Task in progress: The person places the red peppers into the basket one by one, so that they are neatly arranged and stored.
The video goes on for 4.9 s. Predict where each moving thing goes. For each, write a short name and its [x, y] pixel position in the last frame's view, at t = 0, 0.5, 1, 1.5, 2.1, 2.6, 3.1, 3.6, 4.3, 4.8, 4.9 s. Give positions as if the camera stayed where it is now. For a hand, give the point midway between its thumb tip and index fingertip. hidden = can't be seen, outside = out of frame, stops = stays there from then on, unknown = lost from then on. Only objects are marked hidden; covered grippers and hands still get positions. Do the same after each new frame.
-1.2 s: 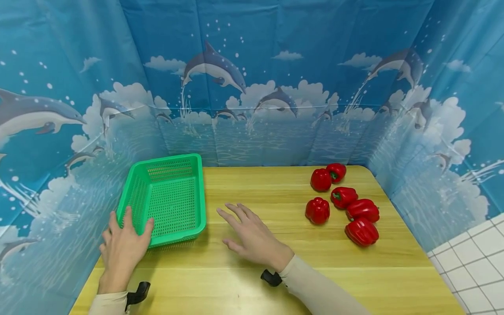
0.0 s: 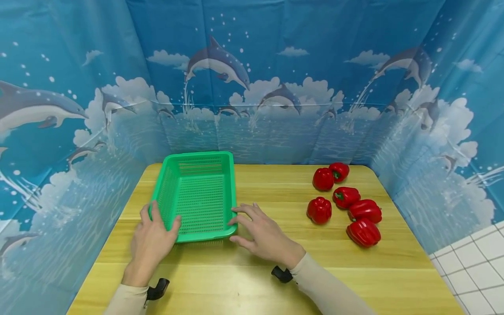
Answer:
green plastic basket: [195, 196] [209, 195] [221, 196] [234, 198] [251, 200] stops
left hand: [173, 208] [186, 208] [198, 208] [213, 210] [229, 206] stops
right hand: [238, 233] [252, 233] [263, 234] [279, 234] [294, 226] [297, 217] [315, 198] [319, 203] stops

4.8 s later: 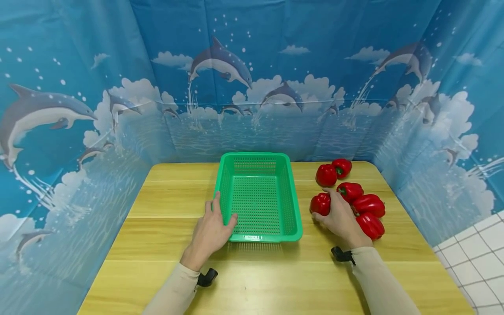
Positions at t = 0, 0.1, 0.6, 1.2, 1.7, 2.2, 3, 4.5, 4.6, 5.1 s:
red bell pepper: [320, 205] [321, 204] [318, 195] [310, 177] [293, 166] [274, 163] [247, 168] [237, 177] stops
right hand: [327, 201] [326, 200] [323, 192] [318, 176] [299, 166] [281, 160] [253, 167] [242, 175] [243, 174] [256, 169]

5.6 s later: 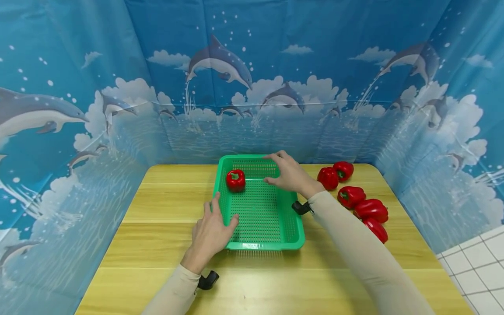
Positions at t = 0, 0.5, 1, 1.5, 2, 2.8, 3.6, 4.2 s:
right hand: [271, 169] [290, 167] [312, 166] [325, 169] [329, 173] [326, 178] stops

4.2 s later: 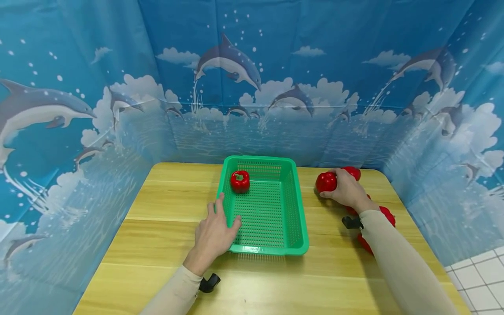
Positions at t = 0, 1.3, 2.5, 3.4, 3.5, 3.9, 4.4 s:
red bell pepper: [327, 183] [314, 177] [294, 171] [279, 171] [277, 171] [271, 171] [264, 175]
right hand: [334, 183] [318, 174] [302, 172] [283, 172] [282, 171] [276, 172] [268, 175]

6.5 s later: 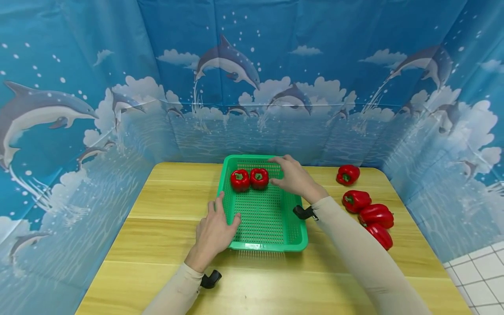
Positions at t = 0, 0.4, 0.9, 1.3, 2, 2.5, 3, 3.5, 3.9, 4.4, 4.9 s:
red bell pepper: [378, 237] [378, 237] [378, 237] [378, 237] [378, 237] [375, 235] [374, 236] [374, 237] [373, 237] [370, 236] [358, 231]
right hand: [276, 171] [290, 175] [316, 189] [336, 201] [368, 223] [374, 233] [375, 234] [374, 235] [373, 236] [371, 234] [359, 227]

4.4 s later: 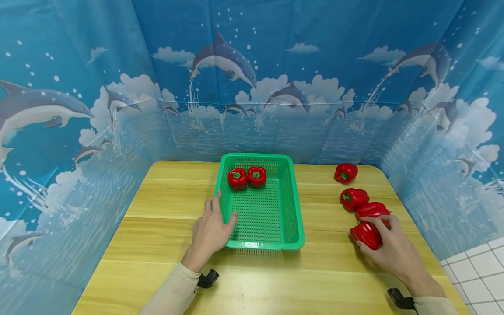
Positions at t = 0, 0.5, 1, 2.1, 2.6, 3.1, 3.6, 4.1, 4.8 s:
red bell pepper: [366, 235] [354, 229] [329, 215] [292, 188] [280, 186] [269, 186] [258, 184] [250, 187] [246, 190]
right hand: [368, 233] [356, 226] [333, 210] [298, 185] [286, 183] [275, 183] [265, 184] [256, 183] [251, 189]

